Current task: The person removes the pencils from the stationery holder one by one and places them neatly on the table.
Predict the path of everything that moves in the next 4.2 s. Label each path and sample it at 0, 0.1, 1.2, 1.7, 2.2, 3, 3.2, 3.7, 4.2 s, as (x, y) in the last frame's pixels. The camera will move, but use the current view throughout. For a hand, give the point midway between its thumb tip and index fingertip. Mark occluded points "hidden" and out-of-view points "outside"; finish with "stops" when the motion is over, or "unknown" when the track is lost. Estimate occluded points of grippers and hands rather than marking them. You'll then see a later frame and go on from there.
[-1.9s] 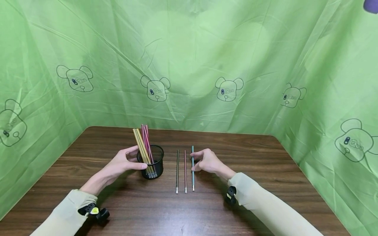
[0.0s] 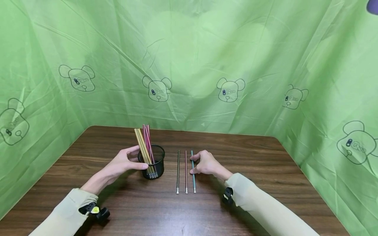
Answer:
right hand: (189, 167) (189, 167) (189, 166) (189, 160) (183, 154) (165, 147) (160, 147) (151, 149) (145, 150)

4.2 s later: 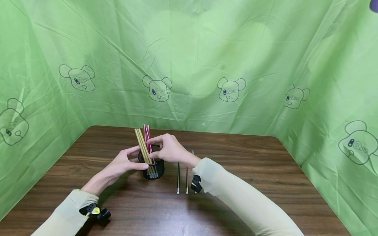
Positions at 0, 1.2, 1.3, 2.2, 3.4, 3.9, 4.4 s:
pink and black striped pencil: (151, 151) (157, 150) (157, 150) (159, 140) (166, 127) (180, 129) (192, 139)
right hand: (145, 150) (151, 148) (151, 148) (155, 138) (161, 124) (176, 125) (189, 136)

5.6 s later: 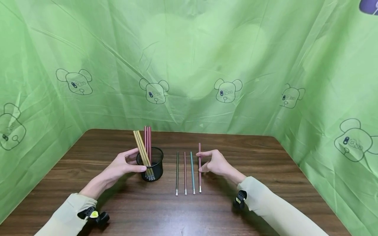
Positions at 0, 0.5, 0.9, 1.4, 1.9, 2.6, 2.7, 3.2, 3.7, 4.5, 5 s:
right hand: (197, 164) (196, 167) (196, 168) (195, 169) (195, 169) (195, 170) (195, 170) (195, 170) (195, 169) (193, 162) (185, 157)

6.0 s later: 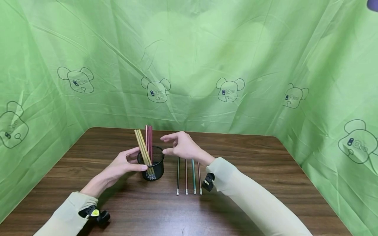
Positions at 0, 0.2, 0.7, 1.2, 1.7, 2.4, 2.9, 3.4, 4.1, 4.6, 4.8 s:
pink and black striped pencil: (151, 149) (151, 149) (151, 149) (151, 149) (151, 149) (154, 141) (155, 138) (158, 135) (163, 127) (172, 126) (176, 128)
right hand: (160, 146) (155, 146) (148, 148) (147, 148) (147, 149) (149, 140) (151, 136) (153, 132) (158, 124) (168, 123) (172, 124)

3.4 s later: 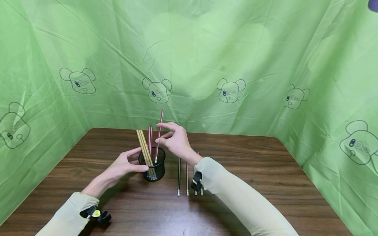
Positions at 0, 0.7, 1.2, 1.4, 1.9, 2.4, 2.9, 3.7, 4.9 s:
pink and black striped pencil: (159, 136) (164, 128) (173, 127) (177, 129) (189, 137) (197, 148) (204, 160) (207, 169) (206, 171)
right hand: (154, 133) (159, 125) (169, 123) (173, 125) (186, 133) (193, 145) (202, 156) (204, 166) (202, 169)

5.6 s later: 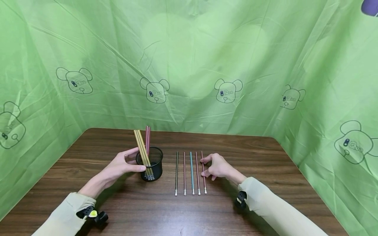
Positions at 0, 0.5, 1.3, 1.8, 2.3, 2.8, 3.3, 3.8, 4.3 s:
right hand: (200, 170) (199, 170) (200, 171) (200, 171) (201, 167) (199, 161) (190, 155) (177, 150) (163, 149)

